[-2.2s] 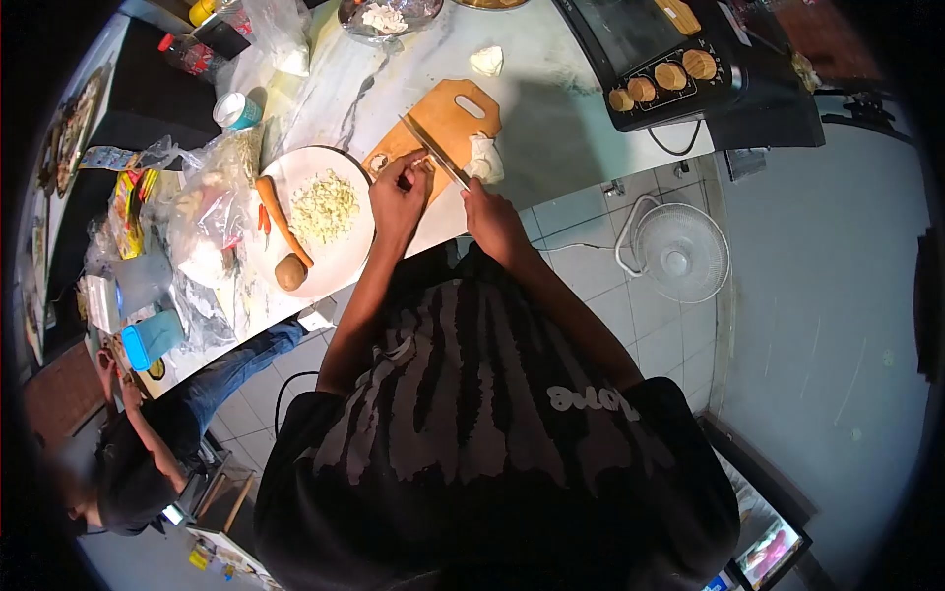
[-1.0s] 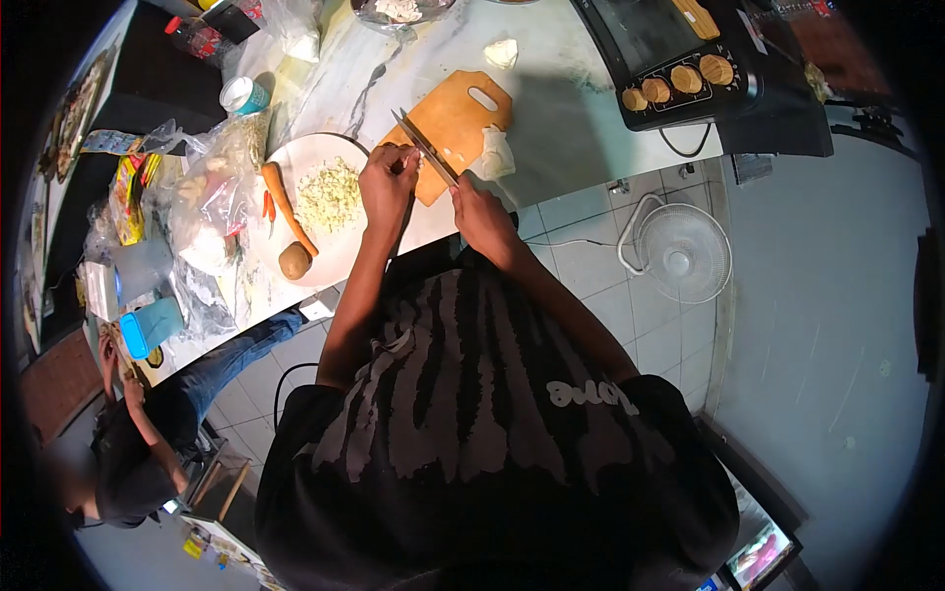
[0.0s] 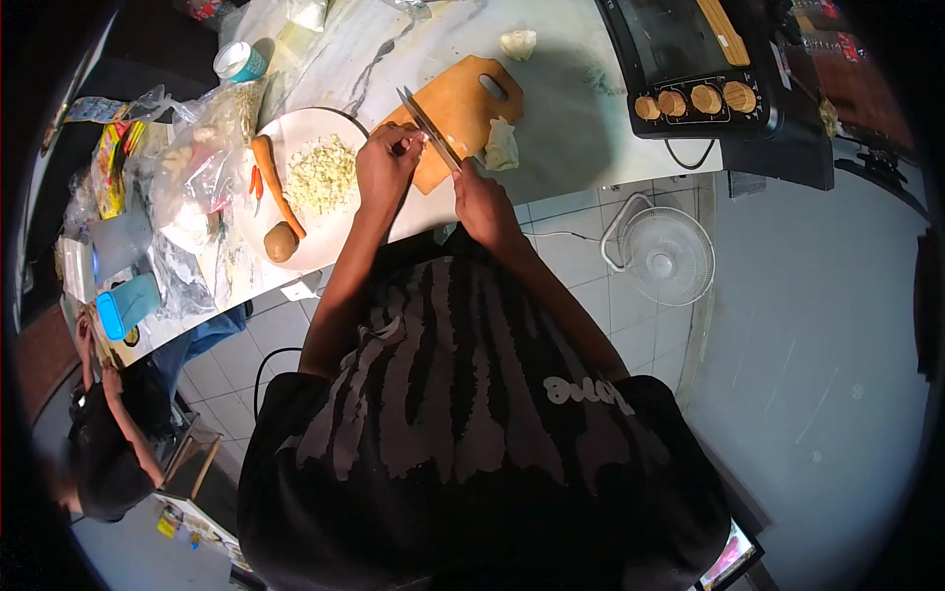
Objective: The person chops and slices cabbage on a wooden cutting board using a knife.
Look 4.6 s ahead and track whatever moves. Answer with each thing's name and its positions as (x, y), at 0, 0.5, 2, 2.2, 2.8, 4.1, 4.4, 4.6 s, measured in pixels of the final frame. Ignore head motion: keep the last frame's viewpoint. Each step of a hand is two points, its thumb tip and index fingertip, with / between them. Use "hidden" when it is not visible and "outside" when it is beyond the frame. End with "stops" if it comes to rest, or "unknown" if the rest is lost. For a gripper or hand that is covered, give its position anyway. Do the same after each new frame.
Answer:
kitchen knife: (440, 142) (444, 150) (447, 163) (450, 168) (649, 294) (570, 247) (586, 269) (591, 279)
left hand: (418, 136)/(416, 127) (418, 130)/(413, 130) (431, 148)/(432, 126) (437, 151)/(433, 129) (669, 418)/(700, 425) (485, 209)/(477, 171) (475, 208)/(484, 178) (469, 203)/(483, 173)
right hand: (454, 173)/(463, 174) (458, 177)/(469, 178) (452, 194)/(458, 199) (458, 195)/(459, 200) (643, 301)/(610, 304) (566, 264)/(542, 278) (582, 288)/(561, 300) (585, 297)/(569, 308)

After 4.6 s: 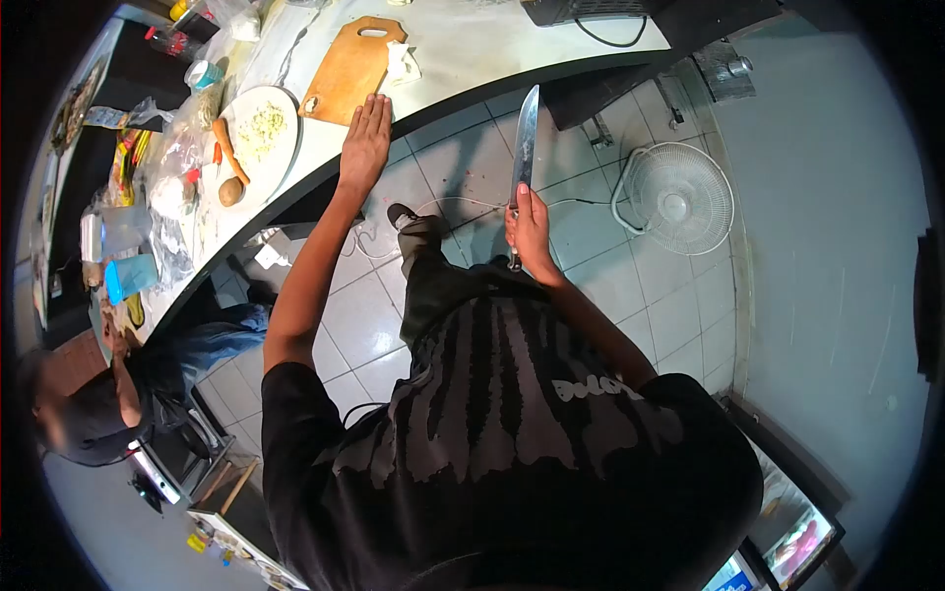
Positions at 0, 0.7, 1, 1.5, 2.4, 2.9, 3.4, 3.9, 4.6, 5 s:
kitchen knife: (523, 160) (533, 147) (536, 143) (482, 142) (498, 43) (386, 6) (352, 12) outside outside outside
large pale cabbage leaf: (400, 65) (400, 65) (400, 65) (400, 65) (408, 69) (355, 50) (344, 64) (363, 10) (339, 45) (335, 46)
left hand: (384, 125)/(384, 92) (394, 133)/(374, 94) (421, 154)/(403, 135) (427, 216)/(414, 235) (401, 58)/(401, 46) (330, 35)/(338, 19) (305, 63)/(308, 79) (375, 46)/(362, 53) (316, 30)/(319, 33) (311, 32)/(315, 35)
right hand: (521, 180)/(512, 203) (535, 164)/(520, 189) (536, 159)/(520, 182) (484, 154)/(478, 179) (488, 55)/(478, 78) (365, 48)/(376, 42) (345, 45)/(350, 43) outside (330, 30)/(350, 25) (330, 29)/(350, 22)

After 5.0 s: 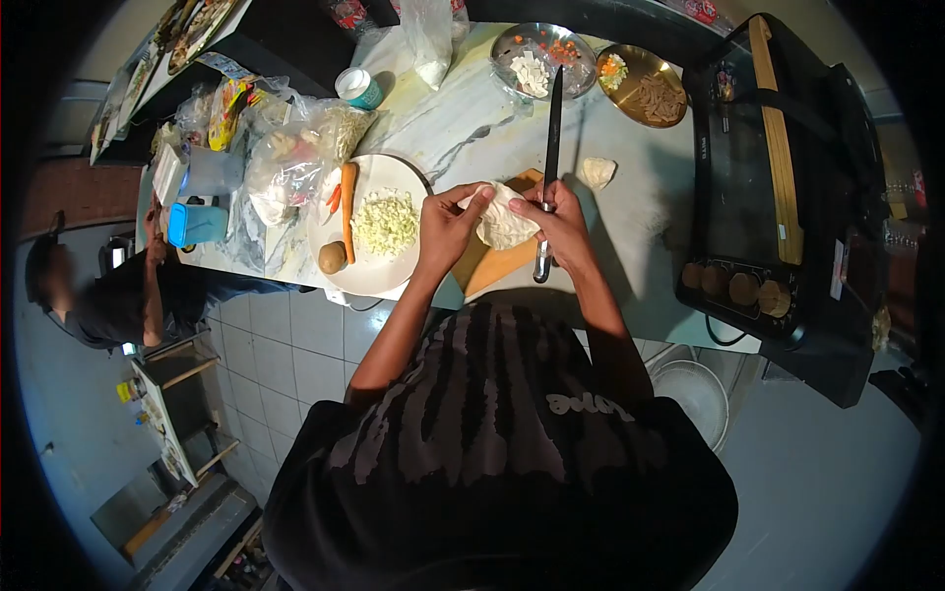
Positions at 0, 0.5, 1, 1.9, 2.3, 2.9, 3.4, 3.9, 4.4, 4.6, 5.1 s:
kitchen knife: (552, 157) (550, 159) (556, 204) (518, 244) (508, 249) (511, 263) (509, 272) (503, 255) (495, 230) (497, 250) (495, 254)
large pale cabbage leaf: (503, 217) (475, 212) (492, 211) (479, 221) (476, 223) (476, 228) (478, 233) stops
left hand: (491, 191)/(493, 185) (475, 242)/(486, 229) (502, 235)/(509, 212) (492, 235)/(487, 214) (489, 232)/(486, 213) (494, 252)/(489, 233) (495, 250)/(491, 231) (493, 250)/(489, 231) (491, 252)/(489, 233) (490, 249)/(487, 231) (489, 246)/(473, 232)
right hand: (510, 199)/(533, 195) (523, 193)/(533, 187) (536, 241)/(551, 230) (532, 287)/(535, 248) (524, 300)/(523, 256) (523, 322)/(525, 285) (522, 325)/(524, 289) (522, 324)/(519, 280) (510, 293)/(508, 254) (509, 305)/(512, 262) (510, 309)/(511, 274)

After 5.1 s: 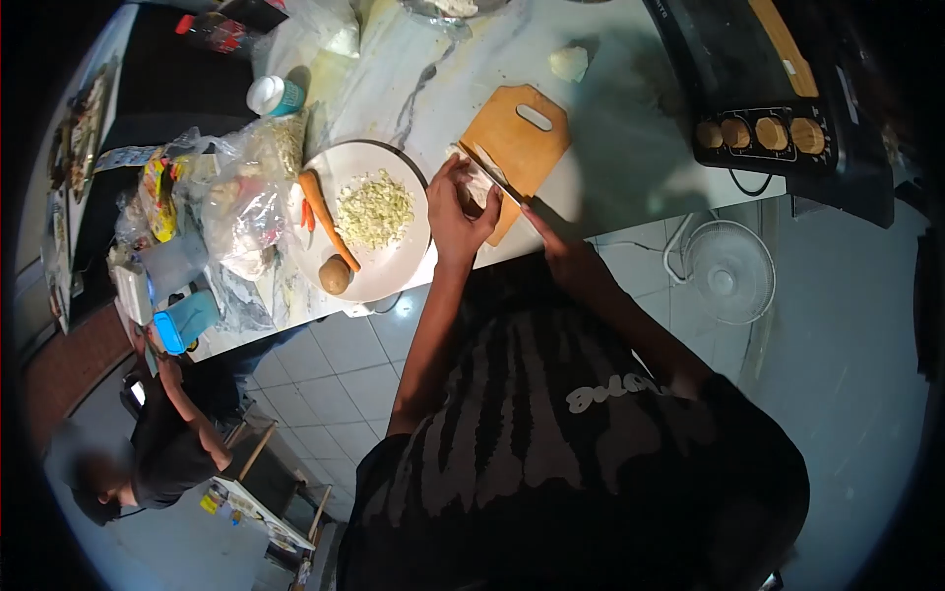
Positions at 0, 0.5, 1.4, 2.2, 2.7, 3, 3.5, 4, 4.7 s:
kitchen knife: (506, 189) (536, 216) (594, 108) (500, 168) (504, 173) (498, 192) (498, 191) (492, 191) (487, 188)
large pale cabbage leaf: (474, 180) (481, 178) (526, 154) stops
thin cabbage strip: hidden hidden (500, 179) (472, 173) (470, 180) (467, 182) (467, 178) (467, 181) hidden
left hand: (494, 184)/(471, 177) (492, 197)/(480, 168) (495, 173)/(503, 149) (476, 186)/(471, 169) (474, 184)/(466, 175) (469, 184)/(462, 176) (467, 178)/(459, 174) (469, 184)/(459, 177) (461, 185)/(453, 179)
right hand: (547, 240)/(535, 203) (576, 261)/(563, 224) (600, 157)/(601, 134) (537, 203)/(517, 171) (541, 210)/(520, 180) (540, 228)/(520, 199) (539, 238)/(519, 199) (534, 236)/(517, 195) (533, 236)/(511, 197)

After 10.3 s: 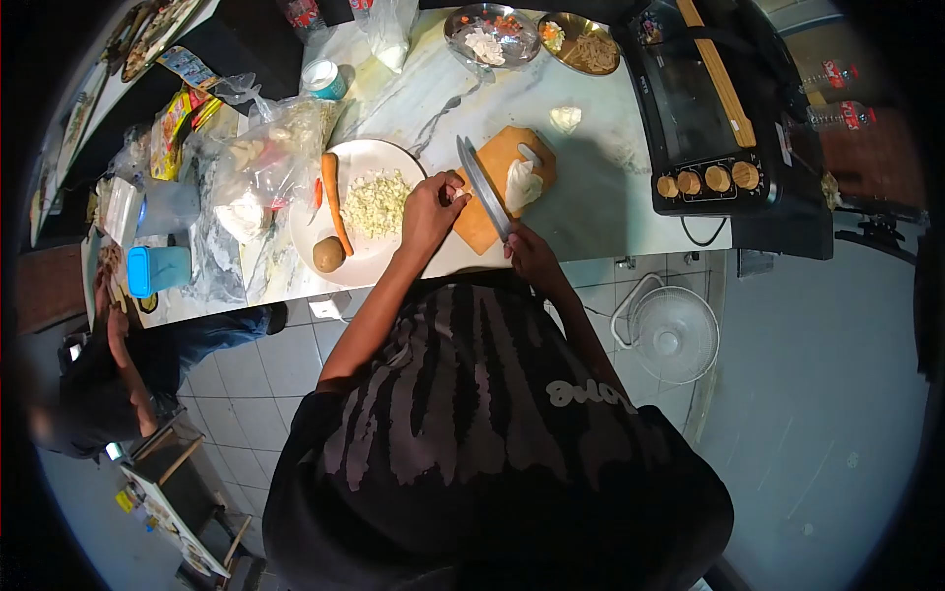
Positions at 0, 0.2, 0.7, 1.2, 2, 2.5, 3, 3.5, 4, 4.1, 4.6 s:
kitchen knife: (489, 198) (485, 200) (499, 209) (505, 199) (481, 207) (470, 187) (479, 199) (476, 200) (477, 200) (473, 202) (467, 197)
left hand: (467, 198)/(458, 186) (458, 193)/(455, 179) (475, 191)/(495, 174) (465, 196)/(454, 189) (467, 191)/(462, 184) (463, 194)/(458, 186) (461, 193)/(456, 185) stops
right hand: (512, 233)/(499, 219) (511, 242)/(507, 214) (523, 242)/(514, 215) (520, 243)/(518, 221) (498, 246)/(495, 218) (493, 235)/(488, 201) (503, 245)/(497, 212) (498, 250)/(494, 217) (500, 247)/(496, 212) (498, 248)/(492, 213) (492, 243)/(488, 209)

